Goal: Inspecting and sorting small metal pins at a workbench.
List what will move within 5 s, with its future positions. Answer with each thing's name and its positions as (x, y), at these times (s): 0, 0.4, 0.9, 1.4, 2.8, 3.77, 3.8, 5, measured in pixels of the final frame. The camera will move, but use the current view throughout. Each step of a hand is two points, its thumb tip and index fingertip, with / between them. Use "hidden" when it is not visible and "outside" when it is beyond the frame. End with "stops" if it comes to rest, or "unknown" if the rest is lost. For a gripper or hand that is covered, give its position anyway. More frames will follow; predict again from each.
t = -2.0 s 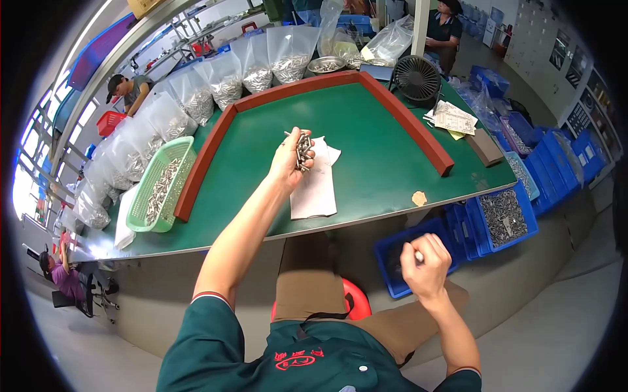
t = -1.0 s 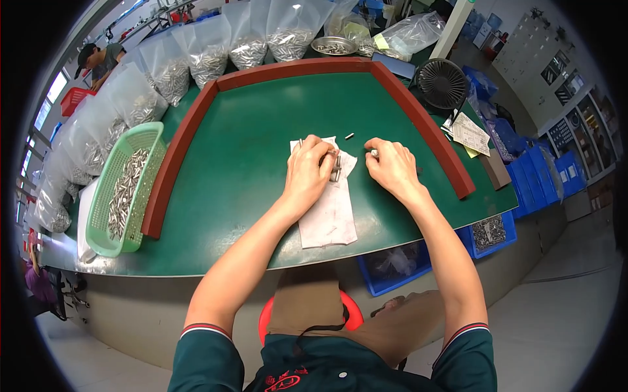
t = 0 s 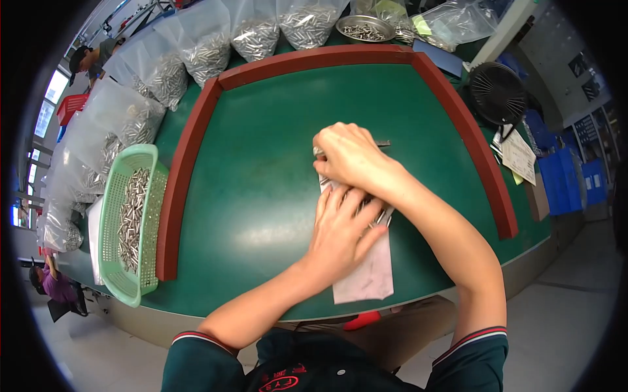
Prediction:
handful of small metal pins: (361, 204) (349, 210) stops
metal scraper tool: (355, 148) (386, 204) (453, 183) (410, 253) (426, 173) (374, 267) (374, 267) (364, 268)
small metal pin: hidden hidden hidden hidden (310, 207) (338, 255) stops
left hand: (377, 228)/(377, 204) (322, 177)/(341, 166) (316, 158)/(347, 156) (297, 154)/(325, 156) (306, 209)/(308, 209) (330, 258)/(329, 255) stops
right hand: (321, 160)/(323, 152) (367, 217)/(378, 211) (437, 188)/(448, 182) (378, 261)/(371, 244) (447, 134)/(428, 162) (409, 208)/(394, 252) (410, 207)/(395, 251) (383, 218)/(373, 257)

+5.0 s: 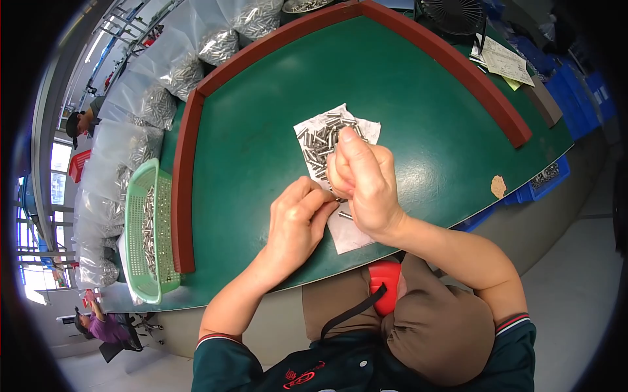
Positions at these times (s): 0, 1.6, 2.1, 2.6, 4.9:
metal scraper tool: (345, 193) hidden (356, 191) hidden (358, 192)
small metal pin: (345, 216) (337, 207) (305, 190) hidden hidden
left hand: (330, 205)/(327, 200) (330, 213)/(323, 214) (300, 189)/(304, 191) (293, 176)/(297, 182) (331, 206)/(327, 203)

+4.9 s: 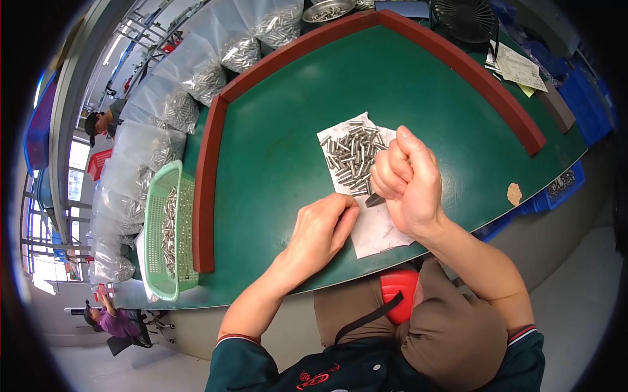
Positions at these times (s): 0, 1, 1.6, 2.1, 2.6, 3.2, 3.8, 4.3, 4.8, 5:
metal scraper tool: (380, 197) (375, 202) (371, 207) (362, 206) (365, 206) (368, 205) stops
small metal pin: hidden (355, 213) (356, 214) (352, 208) (320, 186) hidden hidden hidden hidden hidden
small metal pin: hidden hidden hidden hidden hidden (325, 141) (352, 213) (354, 212) (355, 211) (346, 206)
left hand: (353, 210)/(349, 208) (351, 219)/(338, 217) (352, 218)/(341, 218) (346, 208)/(337, 209) (313, 179)/(327, 178) (313, 146)/(309, 146) (342, 218)/(339, 215) (343, 220)/(340, 216) (344, 220)/(342, 217) (334, 210)/(332, 210)
right hand: (403, 129)/(411, 176) (398, 133)/(404, 178) (390, 141)/(396, 190) (380, 150)/(389, 196) (385, 145)/(395, 190) (385, 145)/(395, 190) (392, 140)/(400, 187) (397, 139)/(403, 186) (379, 149)/(390, 197) (387, 145)/(394, 191)

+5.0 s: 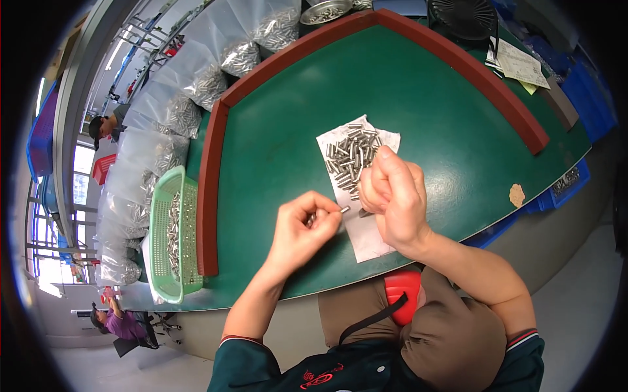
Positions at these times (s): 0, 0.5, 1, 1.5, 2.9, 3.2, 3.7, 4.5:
small metal pin: (344, 210) (309, 192) hidden hidden hidden hidden hidden hidden
small metal pin: hidden hidden hidden (324, 154) (353, 215) (353, 215) (326, 198) hidden
left hand: (332, 214)/(330, 214) (299, 180)/(315, 185) (316, 170)/(314, 164) (319, 158)/(316, 150) (345, 221)/(339, 221) (345, 221)/(339, 222) (320, 201)/(319, 202) (323, 185)/(324, 175)
right hand: (383, 148)/(390, 195) (385, 145)/(394, 191) (385, 143)/(394, 191) (384, 144)/(394, 190) (394, 142)/(401, 191) (370, 163)/(379, 207) (382, 148)/(390, 196) (385, 143)/(396, 191)

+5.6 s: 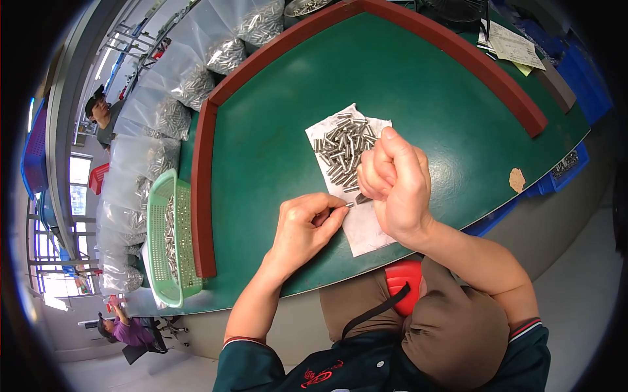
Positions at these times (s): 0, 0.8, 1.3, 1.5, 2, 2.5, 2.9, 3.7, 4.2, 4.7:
metal scraper tool: (366, 196) (359, 202) (356, 201) (355, 201) (357, 200) (356, 203) (361, 199) (358, 200) (351, 201) (353, 202)
small metal pin: (349, 205) (348, 205) (333, 193) (298, 175) hidden hidden hidden hidden hidden hidden
small metal pin: hidden hidden hidden hidden hidden (322, 166) (345, 202) (346, 204) (345, 203) (302, 178)
left hand: (340, 211)/(337, 208) (341, 211)/(336, 210) (326, 198)/(325, 201) (292, 175)/(301, 175) (309, 164)/(309, 157) (316, 171)/(312, 165) (335, 209)/(331, 207) (337, 211)/(333, 208) (336, 209)/(332, 208) (295, 180)/(306, 174)
right hand: (388, 128)/(396, 178) (378, 135)/(387, 186) (370, 142)/(382, 191) (374, 140)/(385, 189) (371, 139)/(386, 187) (373, 137)/(384, 188) (377, 133)/(388, 183) (379, 135)/(387, 187) (358, 145)/(370, 192) (366, 144)/(380, 190)

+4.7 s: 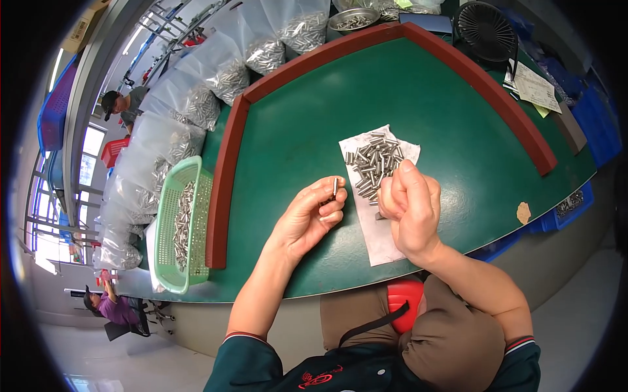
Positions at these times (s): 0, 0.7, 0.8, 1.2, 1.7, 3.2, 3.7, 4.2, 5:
small metal pin: hidden (346, 159) (343, 160) (366, 217) (369, 217) hidden hidden hidden hidden
small metal pin: hidden hidden hidden hidden hidden hidden (368, 220) (370, 219) (344, 190)
left hand: (328, 188)/(338, 183) (342, 167)/(340, 153) (339, 168)/(336, 156) (357, 225)/(360, 210) (361, 220)/(354, 220) (346, 165)/(342, 152) (358, 227)/(363, 213) (361, 222)/(356, 220) (338, 189)/(341, 190)
right hand: (402, 164)/(407, 207) (400, 164)/(405, 208) (402, 166)/(405, 208) (408, 159)/(411, 205) (418, 157)/(418, 202) stops

